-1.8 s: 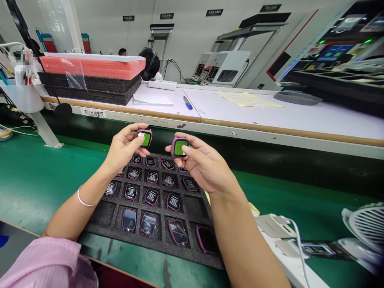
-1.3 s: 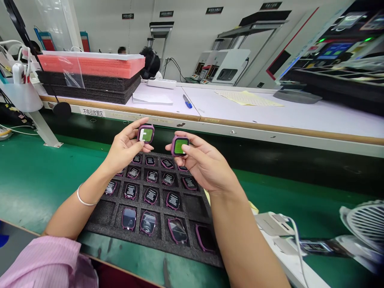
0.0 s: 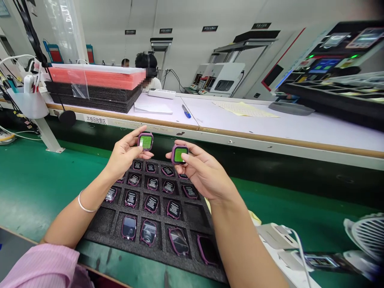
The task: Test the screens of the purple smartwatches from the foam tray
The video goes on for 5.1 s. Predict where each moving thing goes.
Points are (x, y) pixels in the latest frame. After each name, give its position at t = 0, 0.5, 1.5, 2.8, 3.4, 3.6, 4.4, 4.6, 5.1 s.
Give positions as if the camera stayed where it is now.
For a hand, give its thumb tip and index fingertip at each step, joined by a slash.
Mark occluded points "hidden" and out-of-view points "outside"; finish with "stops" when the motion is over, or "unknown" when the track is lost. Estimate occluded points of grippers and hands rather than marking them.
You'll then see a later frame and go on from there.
purple smartwatch: (145, 142) (145, 141) (144, 143) (145, 146) (128, 167) (112, 195) (112, 195) (112, 195) (114, 181)
purple smartwatch: (180, 154) (181, 154) (180, 152) (179, 152) (189, 153) (192, 182) (194, 201) stops
left hand: (146, 147)/(147, 126) (142, 148)/(146, 126) (152, 156)/(145, 133) (153, 156)/(148, 135) (133, 183)/(131, 160) (115, 207)/(116, 183) (113, 196)/(114, 185) (115, 196)/(115, 185) (118, 192)/(115, 172)
right hand: (177, 153)/(174, 142) (179, 152)/(175, 141) (180, 163)/(177, 141) (179, 158)/(176, 142) (187, 169)/(187, 142) (191, 193)/(188, 169) (191, 204)/(191, 189) (192, 203)/(191, 189) (195, 202)/(191, 186)

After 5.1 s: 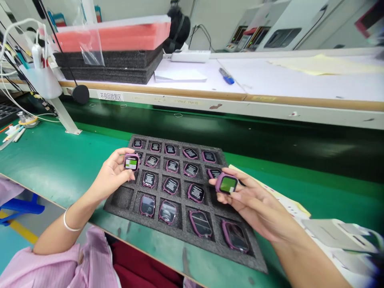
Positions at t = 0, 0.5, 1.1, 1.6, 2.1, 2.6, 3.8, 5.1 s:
purple smartwatch: (131, 162) (136, 145) (137, 139) (137, 136) (142, 106) outside (125, 171) (117, 194)
purple smartwatch: (227, 184) (232, 183) (224, 184) (224, 184) (222, 184) (223, 185) (220, 186) (240, 178)
left hand: (136, 173)/(133, 153) (139, 138)/(137, 135) (147, 144)/(140, 128) (142, 139)/(137, 126) (145, 118)/(143, 88) (187, 19)/outside (133, 177)/(129, 164) (130, 126)/(129, 129)
right hand: (228, 187)/(221, 170) (234, 184)/(225, 167) (230, 185)/(217, 169) (229, 186)/(215, 169) (231, 187)/(215, 170) (231, 190)/(215, 169) (222, 189)/(212, 172) (242, 190)/(240, 167)

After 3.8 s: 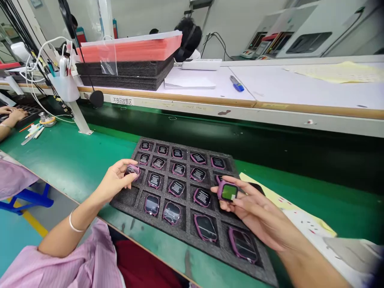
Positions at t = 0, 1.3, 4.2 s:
purple smartwatch: (133, 170) (124, 191) (124, 191)
purple smartwatch: (228, 191) (258, 185) (219, 209)
left hand: (140, 175)/(137, 163) (139, 128)/(138, 131) unknown
right hand: (230, 194)/(221, 177) (251, 196)/(251, 174) (279, 238)/(266, 224)

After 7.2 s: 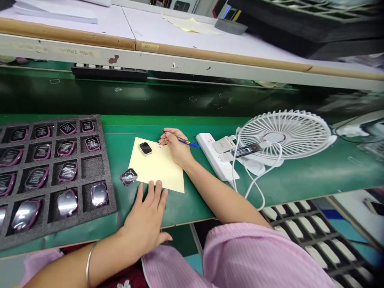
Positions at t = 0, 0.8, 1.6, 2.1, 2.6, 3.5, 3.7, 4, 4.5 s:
purple smartwatch: (129, 177) (129, 177) (129, 177) (129, 177) (129, 177) (129, 177) (129, 177) (129, 177) (120, 175)
blue pen: (182, 140) (183, 142) (188, 144) (188, 142) (188, 141) (173, 170) (175, 168) (178, 161) (156, 201)
left hand: (174, 235)/(166, 189) (166, 233)/(159, 193) (161, 229)/(156, 191) (155, 218)/(156, 191) (157, 222)/(155, 191) (161, 229)/(156, 191) (161, 228)/(156, 191) (160, 224)/(156, 191) (160, 224)/(155, 193)
right hand: (163, 131)/(163, 130) (161, 136)/(160, 138) (162, 146)/(163, 147) (161, 147)/(163, 148) (162, 146)/(164, 147) (161, 150)/(157, 150) (161, 150)/(158, 151) (160, 149)/(159, 151) (130, 179)/(130, 182)

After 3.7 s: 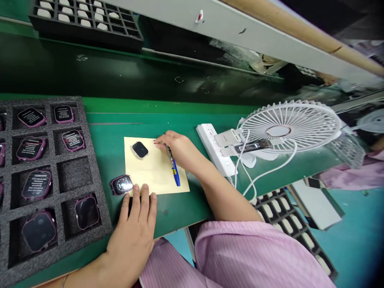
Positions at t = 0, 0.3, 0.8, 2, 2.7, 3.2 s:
blue pen: (173, 164) (177, 157) (156, 212) hidden hidden hidden
right hand: (158, 144)/(154, 144) (157, 143)/(156, 145) (125, 186)/(125, 189) unknown

